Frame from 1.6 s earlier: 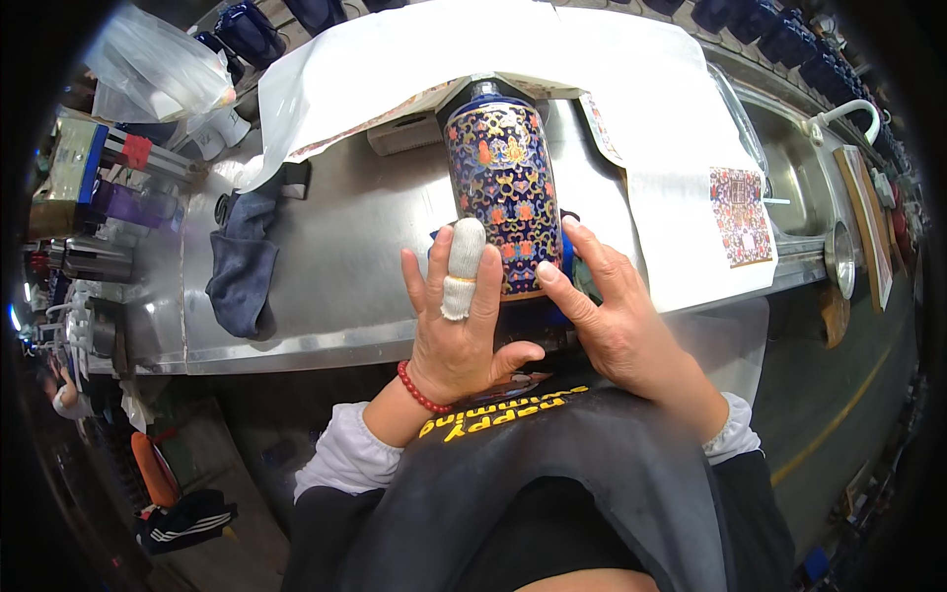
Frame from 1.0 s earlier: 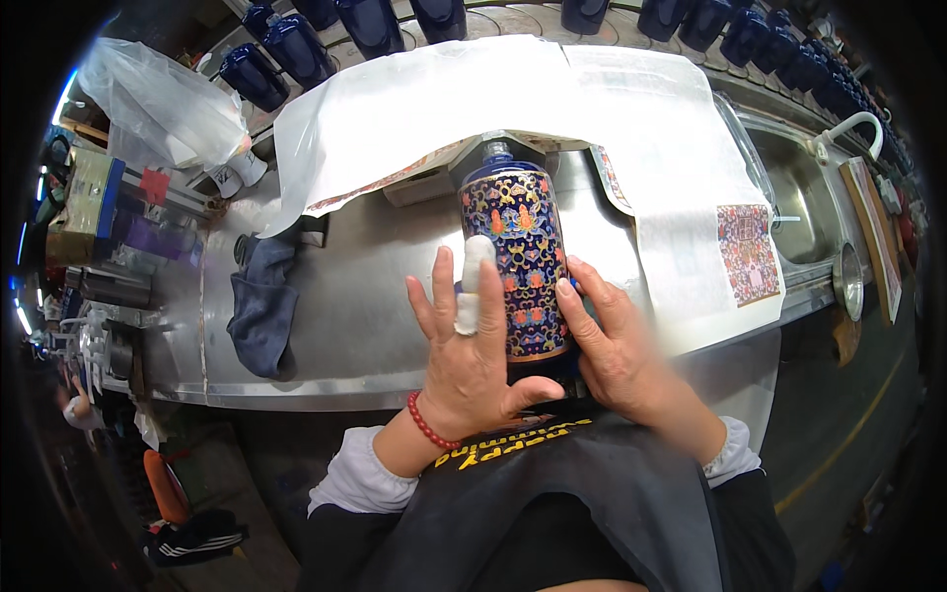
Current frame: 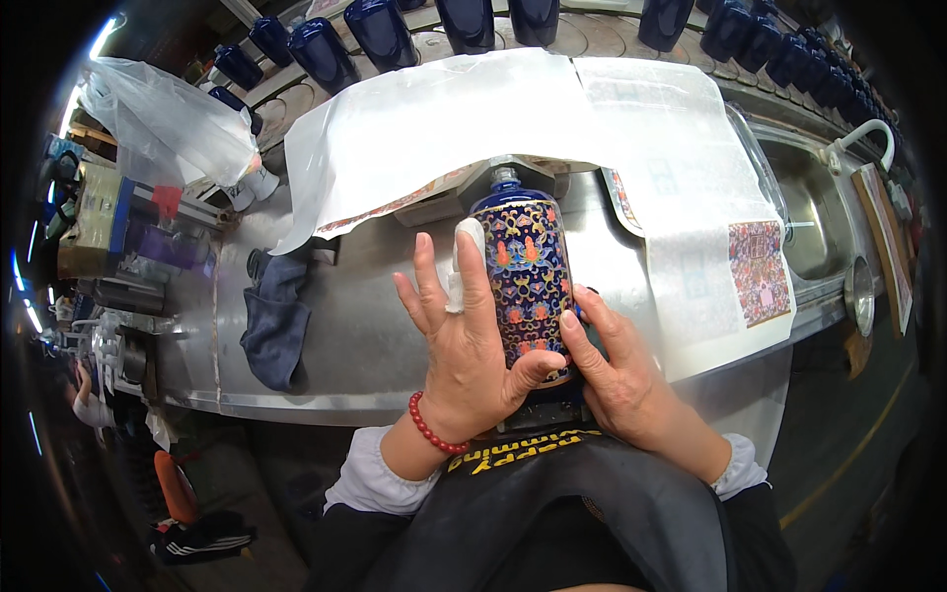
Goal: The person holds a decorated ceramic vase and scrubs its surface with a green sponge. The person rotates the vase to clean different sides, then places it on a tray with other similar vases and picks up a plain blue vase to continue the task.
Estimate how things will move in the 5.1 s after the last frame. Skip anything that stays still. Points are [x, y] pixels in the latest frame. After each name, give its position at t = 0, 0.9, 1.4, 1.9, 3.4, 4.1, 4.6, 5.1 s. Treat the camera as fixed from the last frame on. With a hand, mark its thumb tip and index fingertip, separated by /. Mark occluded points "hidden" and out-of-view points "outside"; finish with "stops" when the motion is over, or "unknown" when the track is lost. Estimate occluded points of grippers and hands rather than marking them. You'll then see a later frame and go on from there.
flat green scraper sponge: hidden hidden [582, 219] hidden hidden [605, 188] [581, 193] [573, 226]
left hand: [581, 377]/[469, 233] [573, 331]/[496, 217] [566, 323]/[493, 214] [562, 325]/[496, 215] [545, 342]/[450, 208] [552, 312]/[482, 196] [535, 307]/[494, 221] [537, 369]/[469, 241]
right hand: [585, 364]/[561, 316] [590, 364]/[560, 318] [591, 274]/[546, 209] [579, 249]/[521, 202] [585, 255]/[549, 183] [589, 265]/[553, 191] [583, 267]/[535, 206] [597, 261]/[544, 194]

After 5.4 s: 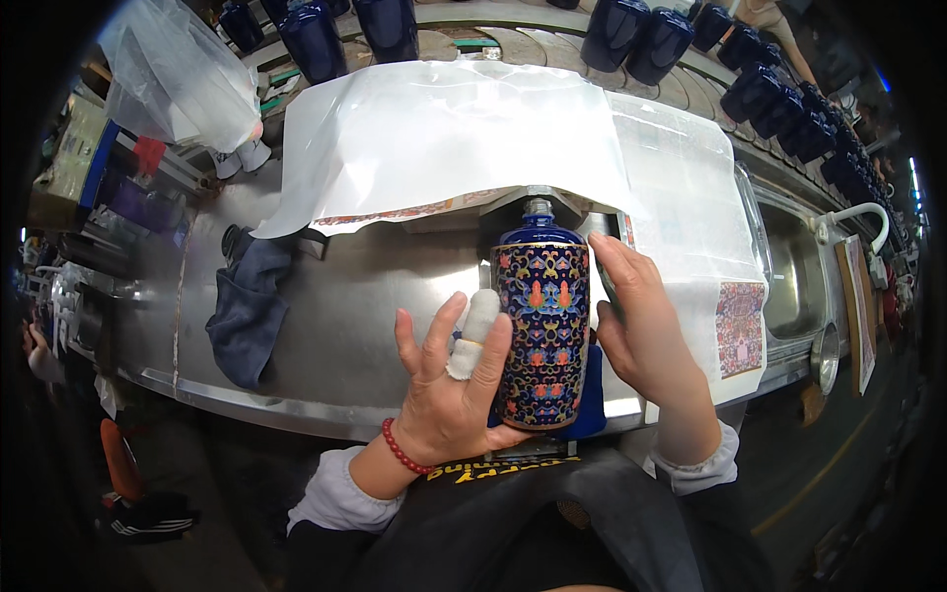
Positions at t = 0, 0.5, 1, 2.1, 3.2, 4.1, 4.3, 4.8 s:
flat green scraper sponge: [597, 279] [598, 292] [640, 302] [620, 390] [601, 374] [610, 391] [620, 387] [555, 439]
left hand: [547, 430]/[507, 320] [553, 410]/[498, 260] [544, 428]/[500, 325] [544, 429]/[506, 308] [534, 427]/[496, 321] [536, 415]/[494, 321] [538, 425]/[493, 311] [530, 415]/[482, 317]
right hand: [615, 307]/[591, 236] [614, 315]/[588, 251] [634, 301]/[643, 276] [621, 386]/[620, 342] [570, 408]/[598, 317] [563, 423]/[597, 329] [581, 408]/[624, 334] [581, 457]/[574, 446]

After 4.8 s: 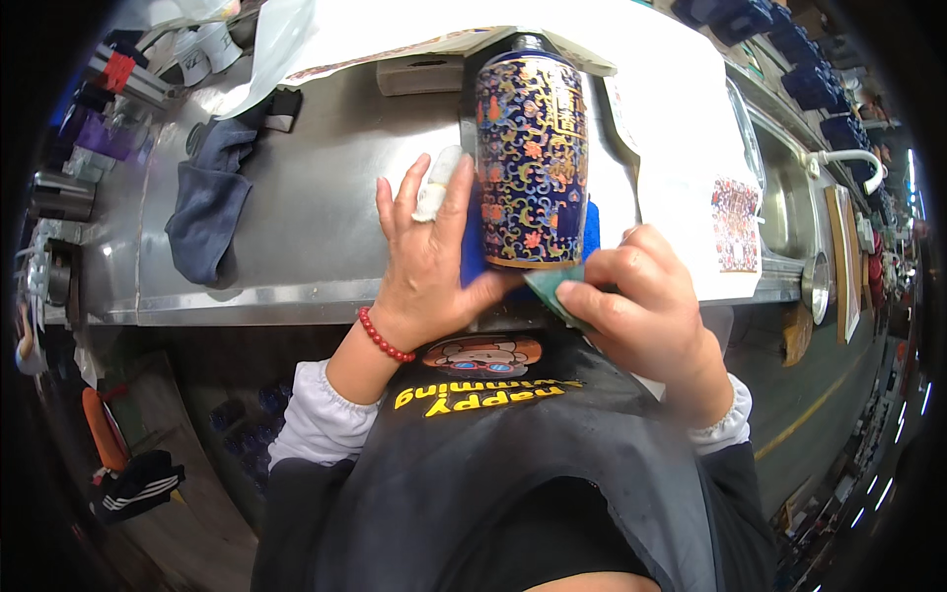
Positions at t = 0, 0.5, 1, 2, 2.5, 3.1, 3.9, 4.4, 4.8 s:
flat green scraper sponge: [556, 289] [600, 260] [601, 257] [612, 205] [601, 159] [603, 120] [599, 128] [598, 147] [607, 156]
left hand: [521, 275]/[466, 155] [508, 253]/[465, 152] [519, 255]/[471, 151] [526, 272]/[471, 152] [543, 290]/[482, 137] [548, 256]/[484, 111] unknown
right hand: [587, 317]/[582, 292] [588, 293]/[546, 259] [585, 294]/[539, 261] [601, 249]/[557, 191] [598, 203]/[546, 135] [593, 166]/[549, 91] [595, 175]/[547, 99] [583, 200]/[541, 117] [597, 205]/[553, 126]

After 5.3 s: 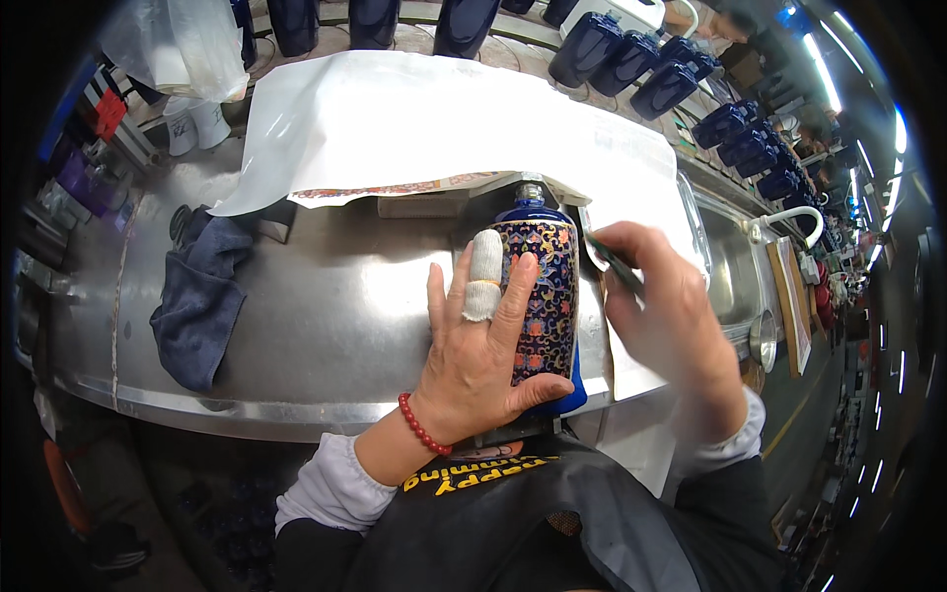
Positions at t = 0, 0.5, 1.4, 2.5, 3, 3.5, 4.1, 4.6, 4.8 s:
blue ceramic vase with floral decoration: [533, 296] [521, 294] [522, 289] [513, 280] [508, 279] [507, 280] [518, 308] stops
flat green scraper sponge: [617, 266] [547, 220] hidden hidden [529, 230] [559, 288] [563, 300] [576, 307] [579, 308]
left hand: [574, 394]/[530, 258] [545, 381]/[483, 244] [559, 343]/[489, 214] [555, 332]/[492, 205] [536, 354]/[460, 220] [537, 402]/[468, 258] [561, 384]/[469, 260] [532, 296]/[471, 235] [527, 292]/[476, 236]
right hand: [601, 282]/[587, 236] [541, 218]/[540, 200] [570, 260]/[529, 209] [562, 258]/[524, 203] [558, 265]/[528, 235] [566, 260]/[561, 234] [568, 267]/[564, 236] [580, 279]/[578, 254] [580, 280]/[576, 256]

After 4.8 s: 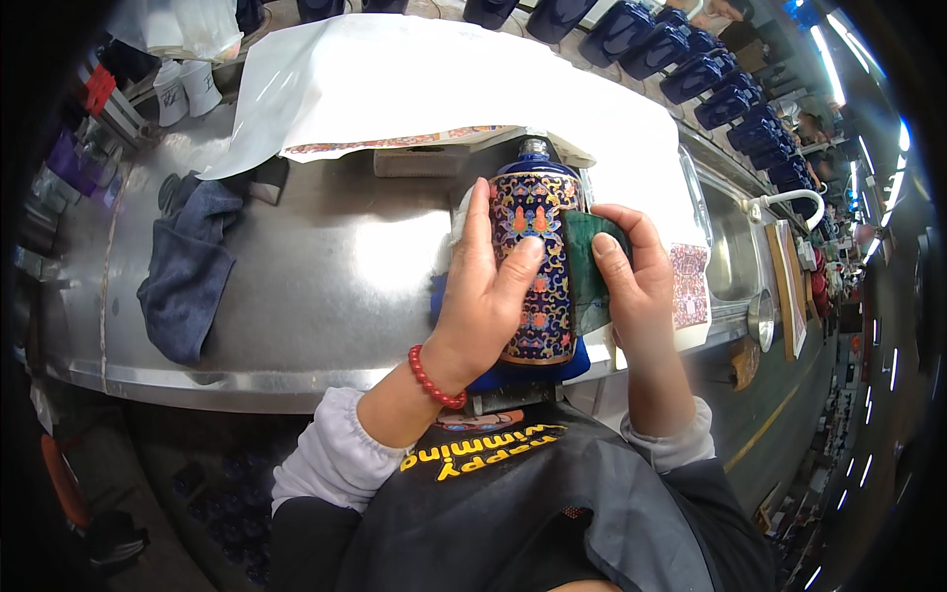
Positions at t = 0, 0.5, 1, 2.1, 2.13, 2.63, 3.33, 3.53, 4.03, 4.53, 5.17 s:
flat green scraper sponge: [593, 266] [598, 236] [590, 259] [525, 261] [516, 291] [582, 352] [584, 310] [583, 313] [583, 316] [582, 333] [584, 347]
left hand: [542, 247]/[486, 189] [610, 348]/[578, 229] [611, 339]/[566, 220] [555, 369]/[487, 240] [551, 377]/[488, 248] [541, 355]/[495, 243] [522, 374]/[523, 296] [516, 375]/[526, 302] [519, 383]/[519, 318] [513, 388]/[524, 338] [510, 389]/[515, 337]
right hand: [596, 237]/[591, 213] [592, 236]/[588, 212] [592, 236]/[587, 212] [573, 274]/[566, 253] [560, 302]/[542, 289] [566, 360]/[564, 337] [564, 337]/[552, 298] [566, 337]/[553, 300] [572, 346]/[554, 311] [569, 360]/[550, 331] [566, 368]/[543, 348]

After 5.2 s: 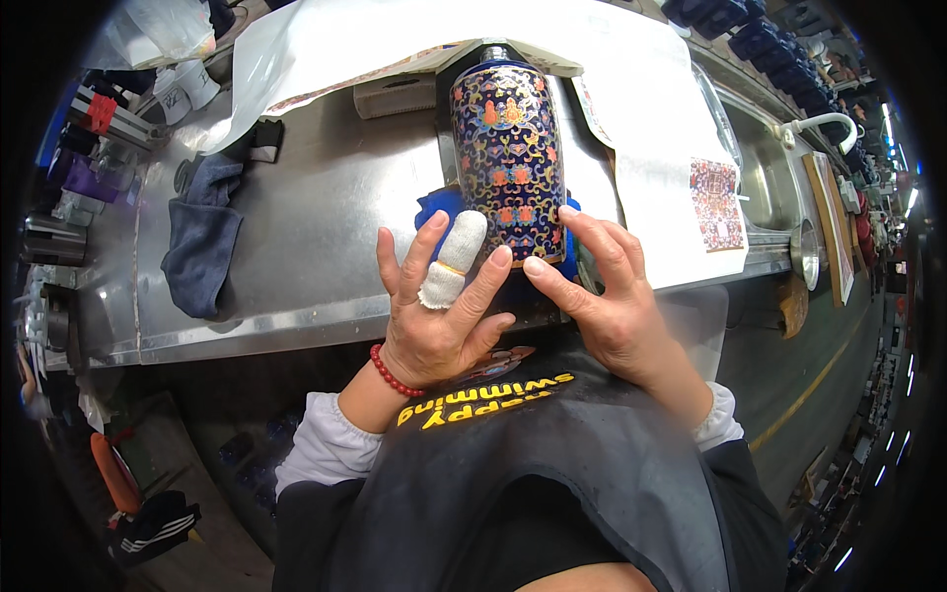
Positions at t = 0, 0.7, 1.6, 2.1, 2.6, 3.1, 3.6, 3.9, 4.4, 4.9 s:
flat green scraper sponge: [582, 263] hidden [581, 216] [581, 217] [583, 223] [582, 220] [580, 119] [606, 126] [530, 58] [580, 45]
left hand: [508, 315]/[504, 257] [551, 361]/[541, 267] [532, 314]/[489, 197] [530, 311]/[496, 188] [541, 311]/[537, 181] [518, 175]/[487, 78] [515, 159]/[480, 78] [583, 214]/[554, 107] [534, 281]/[549, 190] [542, 278]/[473, 136]
right hand: [567, 290]/[531, 264] [586, 275]/[561, 222] [566, 249]/[541, 200] [561, 250]/[540, 200] [564, 254]/[540, 207] [566, 255]/[536, 209] [584, 158]/[538, 94] [603, 149]/[598, 93] [521, 74]/[505, 45] [573, 49]/[570, 32]

